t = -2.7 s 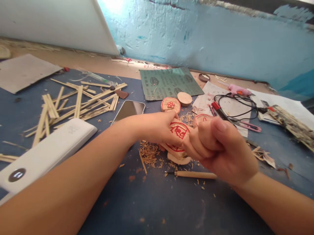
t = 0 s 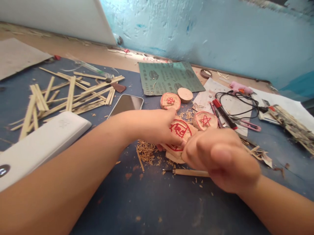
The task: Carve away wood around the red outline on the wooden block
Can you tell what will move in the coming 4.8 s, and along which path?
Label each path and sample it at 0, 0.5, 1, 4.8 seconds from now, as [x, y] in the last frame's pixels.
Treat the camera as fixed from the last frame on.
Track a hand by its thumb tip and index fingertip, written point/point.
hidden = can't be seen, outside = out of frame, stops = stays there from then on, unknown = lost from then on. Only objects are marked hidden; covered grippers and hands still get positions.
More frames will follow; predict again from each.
right hand: [207, 131]/[221, 151] [209, 125]/[224, 149] [196, 144]/[221, 161] [216, 107]/[223, 143]

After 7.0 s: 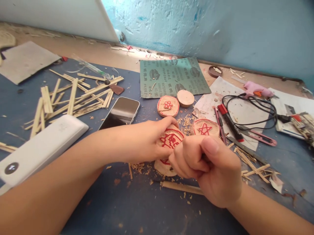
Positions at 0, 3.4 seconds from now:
left hand: [175, 152]/[177, 129] [177, 139]/[168, 133]
right hand: [199, 131]/[211, 170] [196, 110]/[207, 145]

